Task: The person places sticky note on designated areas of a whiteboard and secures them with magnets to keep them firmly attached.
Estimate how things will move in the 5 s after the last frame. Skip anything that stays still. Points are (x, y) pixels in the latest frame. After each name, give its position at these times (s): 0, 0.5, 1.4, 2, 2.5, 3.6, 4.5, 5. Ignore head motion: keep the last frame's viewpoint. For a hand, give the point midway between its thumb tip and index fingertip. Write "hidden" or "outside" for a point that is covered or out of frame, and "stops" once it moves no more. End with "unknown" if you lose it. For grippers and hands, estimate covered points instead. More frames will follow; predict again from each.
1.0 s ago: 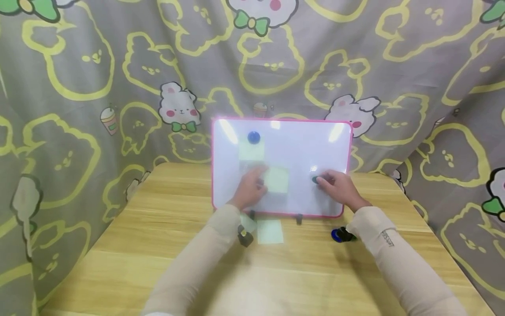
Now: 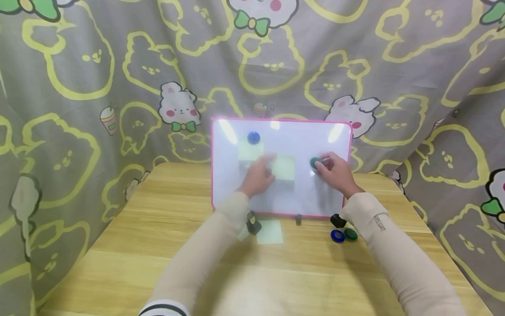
pale green sticky note: (282, 169) (288, 162) (287, 153) stops
green round magnet: (315, 163) (310, 156) (294, 145) (291, 143) stops
left hand: (274, 165) (279, 159) (281, 149) (281, 149) (281, 151) stops
right hand: (319, 161) (312, 155) (298, 145) (297, 141) (294, 139) (295, 137) (299, 141) (308, 149)

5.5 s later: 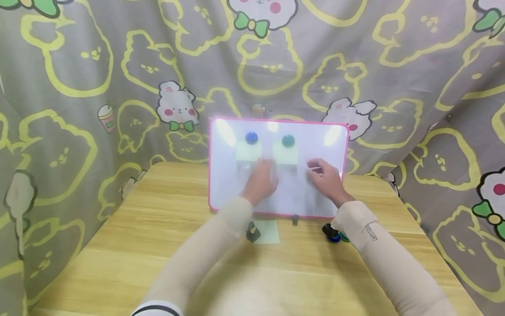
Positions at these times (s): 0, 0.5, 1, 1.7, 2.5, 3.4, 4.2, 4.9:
left hand: (276, 170) (261, 184) (254, 197) (246, 219) (236, 232) (238, 234) (235, 230) (235, 226)
right hand: (311, 168) (318, 187) (324, 203) (327, 229) (330, 238) (330, 238) (331, 238) (331, 233)

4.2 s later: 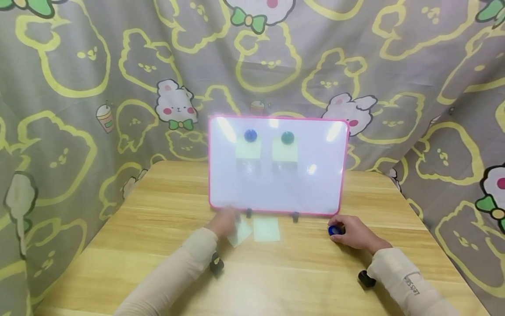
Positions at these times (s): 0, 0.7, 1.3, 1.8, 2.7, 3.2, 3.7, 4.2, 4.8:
pale green sticky note: (240, 231) (241, 230) (246, 223) (248, 220) (251, 212) (255, 207) (262, 202) (268, 200) (270, 201)
blue round magnet: (335, 231) (335, 227) (336, 226) (336, 225) (335, 224) (336, 218) (336, 211) (336, 208) (336, 207)
left hand: (235, 228) (235, 224) (239, 219) (240, 214) (245, 209) (250, 203) (254, 197) (258, 196) (263, 197)
right hand: (331, 235) (332, 230) (333, 228) (333, 227) (333, 225) (335, 221) (337, 214) (336, 209) (336, 207)

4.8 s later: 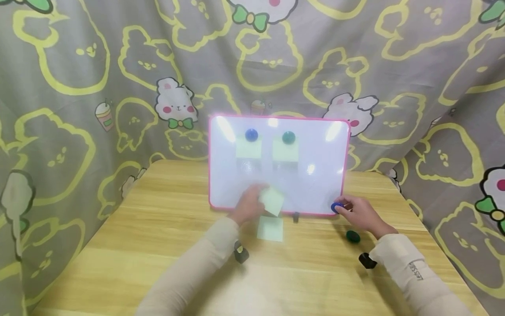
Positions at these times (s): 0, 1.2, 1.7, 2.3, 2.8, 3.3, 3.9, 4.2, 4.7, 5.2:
pale green sticky note: (271, 201) (289, 196) (295, 194) (302, 188) (306, 183) (309, 180) (312, 178) (315, 175) (318, 170) (318, 164)
blue round magnet: (337, 207) (338, 199) (338, 196) (336, 189) (337, 184) (335, 180) (333, 175) (330, 169) (327, 162) (326, 156)
left hand: (264, 197) (284, 193) (289, 190) (297, 187) (302, 182) (304, 178) (307, 175) (311, 173) (315, 169) (316, 162)
right hand: (337, 208) (339, 199) (340, 195) (340, 189) (340, 184) (339, 180) (338, 173) (335, 167) (332, 161) (331, 153)

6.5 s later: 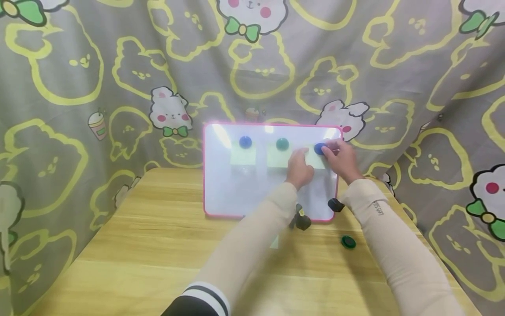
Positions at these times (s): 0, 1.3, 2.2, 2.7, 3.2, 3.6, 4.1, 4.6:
left hand: (309, 157) (309, 157) (309, 158) (311, 158) (311, 167) (300, 182) (282, 206) (273, 224)
right hand: (326, 146) (324, 142) (324, 142) (325, 145) (330, 154) (335, 174) (338, 200) (336, 217)

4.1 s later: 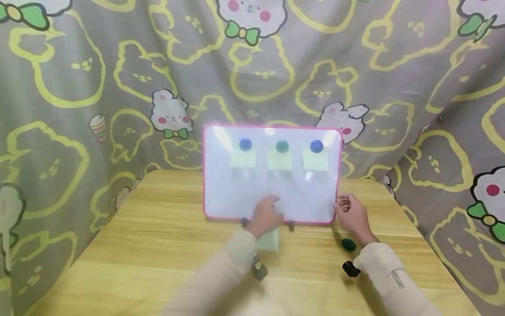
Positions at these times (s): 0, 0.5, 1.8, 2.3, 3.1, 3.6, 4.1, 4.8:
pale green sticky note: (268, 241) (268, 241) (262, 239) (261, 241) (260, 237) (260, 231) (258, 224) (255, 222)
green round magnet: (348, 244) (348, 244) (347, 242) (346, 242) (345, 238) (341, 236) (336, 231) (330, 219)
left hand: (282, 208) (273, 226) (255, 248) (255, 249) (253, 235) (253, 229) (251, 223) (246, 222)
right hand: (338, 202) (336, 219) (345, 246) (346, 248) (346, 240) (343, 238) (339, 235) (332, 222)

